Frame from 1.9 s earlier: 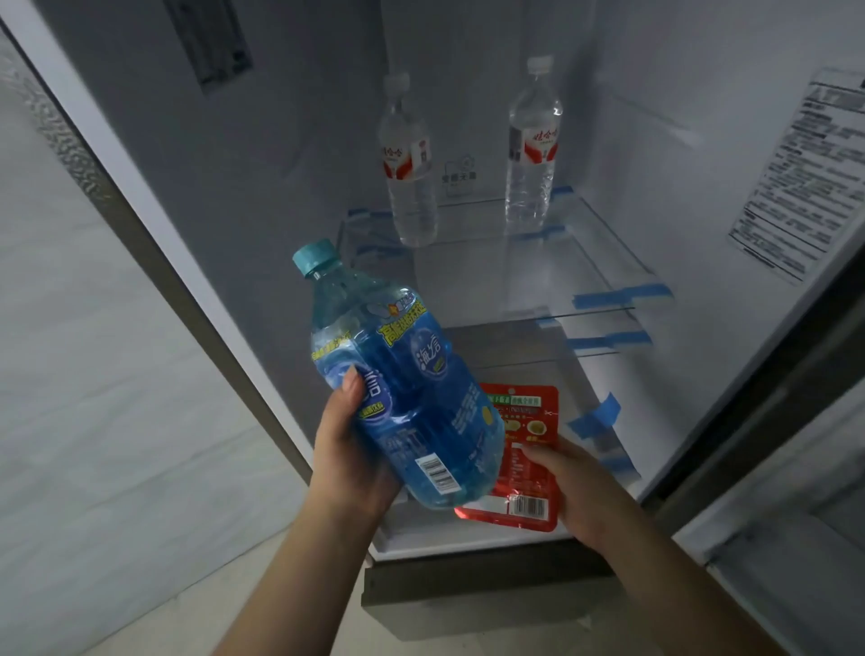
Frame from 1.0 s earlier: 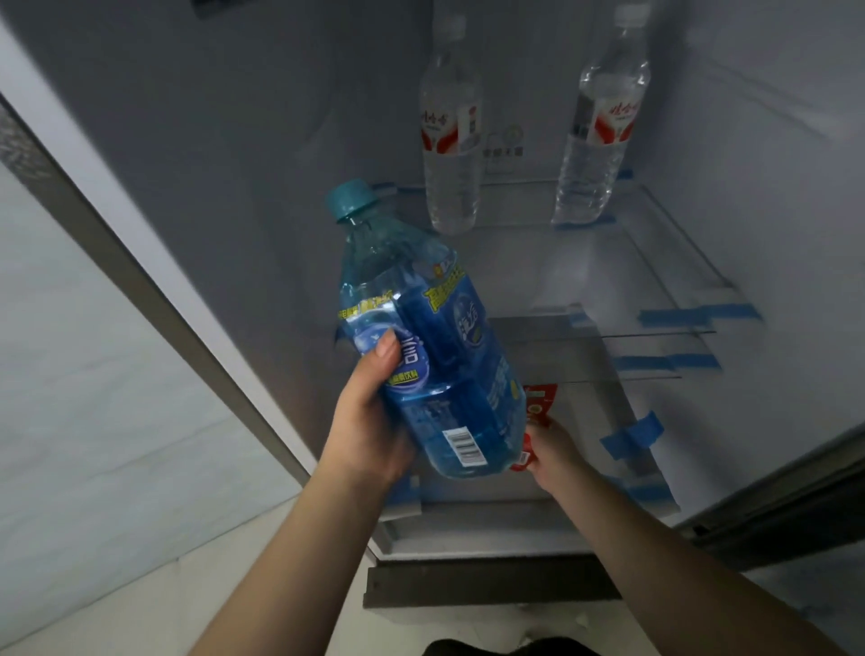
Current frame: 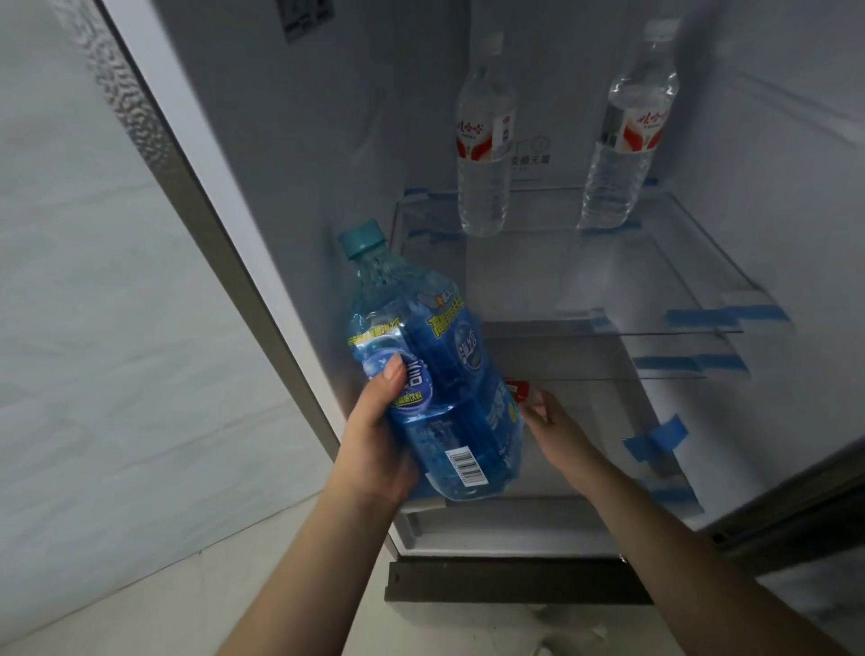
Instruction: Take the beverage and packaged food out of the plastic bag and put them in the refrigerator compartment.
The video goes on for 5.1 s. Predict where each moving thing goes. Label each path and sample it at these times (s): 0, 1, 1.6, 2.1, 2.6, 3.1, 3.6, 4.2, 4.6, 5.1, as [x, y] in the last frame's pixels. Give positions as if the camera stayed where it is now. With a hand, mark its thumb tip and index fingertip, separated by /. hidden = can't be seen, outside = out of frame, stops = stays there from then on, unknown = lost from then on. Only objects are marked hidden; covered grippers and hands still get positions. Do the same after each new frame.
blue beverage bottle: [435, 372] [518, 351] [593, 298] [582, 225] [563, 197] [569, 193] [565, 189] stops
red food packet: [516, 396] [491, 418] stops
left hand: [420, 355]/[445, 321] [523, 341]/[522, 319] [593, 250]/[587, 235] [598, 255]/[568, 196] [571, 227]/[551, 182] [573, 217]/[550, 165] [569, 223]/[531, 166] [517, 273]/[500, 241] [545, 328]/[547, 277] [691, 494]/[704, 423]
right hand: [519, 396]/[515, 395] [565, 366]/[526, 346] [644, 303]/[587, 293] [601, 235]/[601, 207] [578, 211]/[588, 175] [575, 209]/[587, 179] [576, 205]/[586, 180] [582, 268]/[601, 231] [611, 357]/[632, 306] [725, 535]/[758, 471]

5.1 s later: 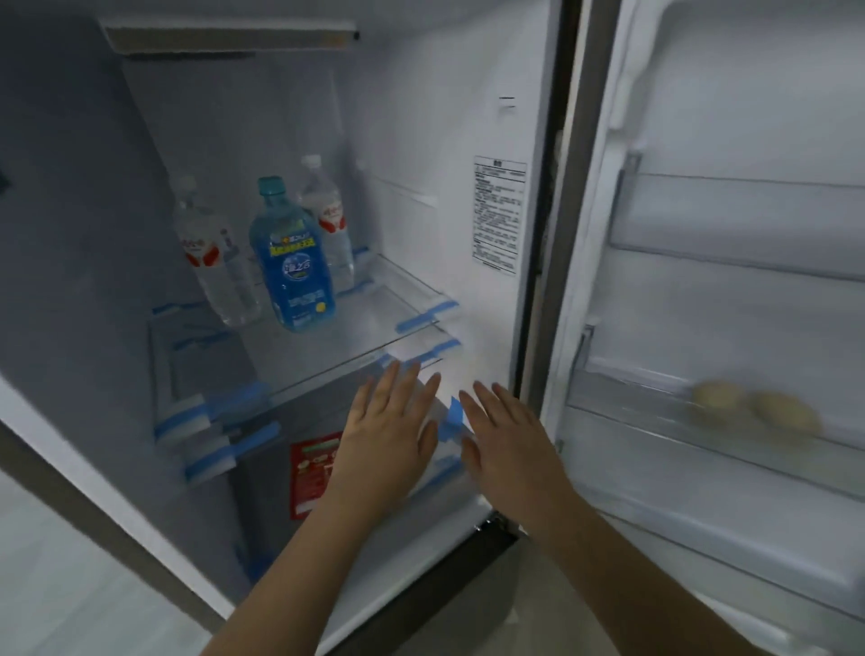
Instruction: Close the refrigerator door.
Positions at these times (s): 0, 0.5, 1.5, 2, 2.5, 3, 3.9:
refrigerator door: [730, 325] [730, 325] [730, 325] [745, 365] [730, 399] [702, 452] [514, 483]
left hand: [432, 420]/[427, 377] [615, 540]/[597, 492] [670, 640]/[697, 560] [611, 648]/[663, 583] outside/[628, 644] outside outside
right hand: [461, 434]/[462, 389] [680, 562]/[677, 530] outside/[844, 641] outside outside outside outside

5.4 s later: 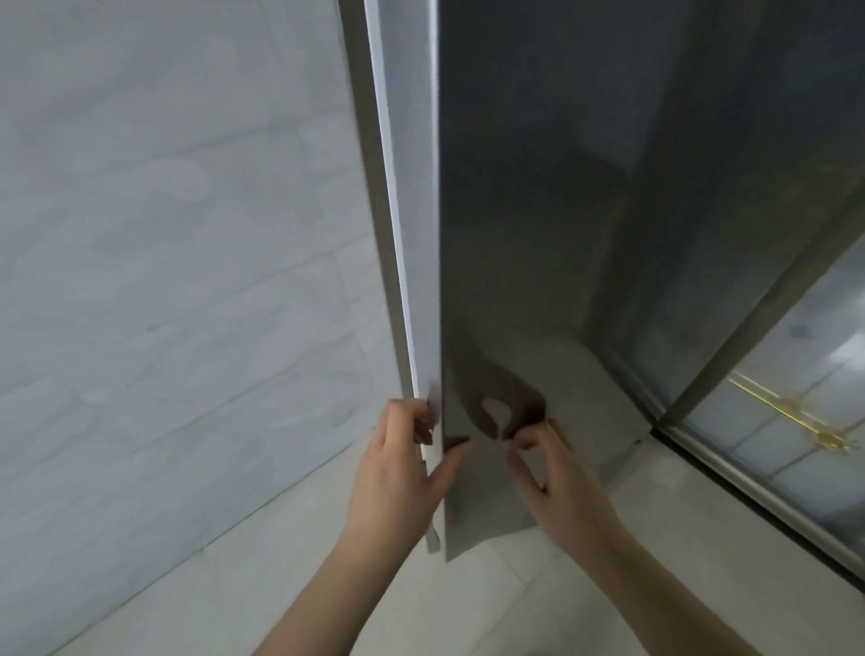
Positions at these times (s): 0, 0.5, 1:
refrigerator door: [581, 243] [562, 216] [555, 210]
left hand: [463, 449]/[434, 424] [419, 353]/[391, 352] [405, 333]/[379, 333]
right hand: [502, 460]/[512, 449] [502, 385]/[502, 331] [493, 378]/[487, 319]

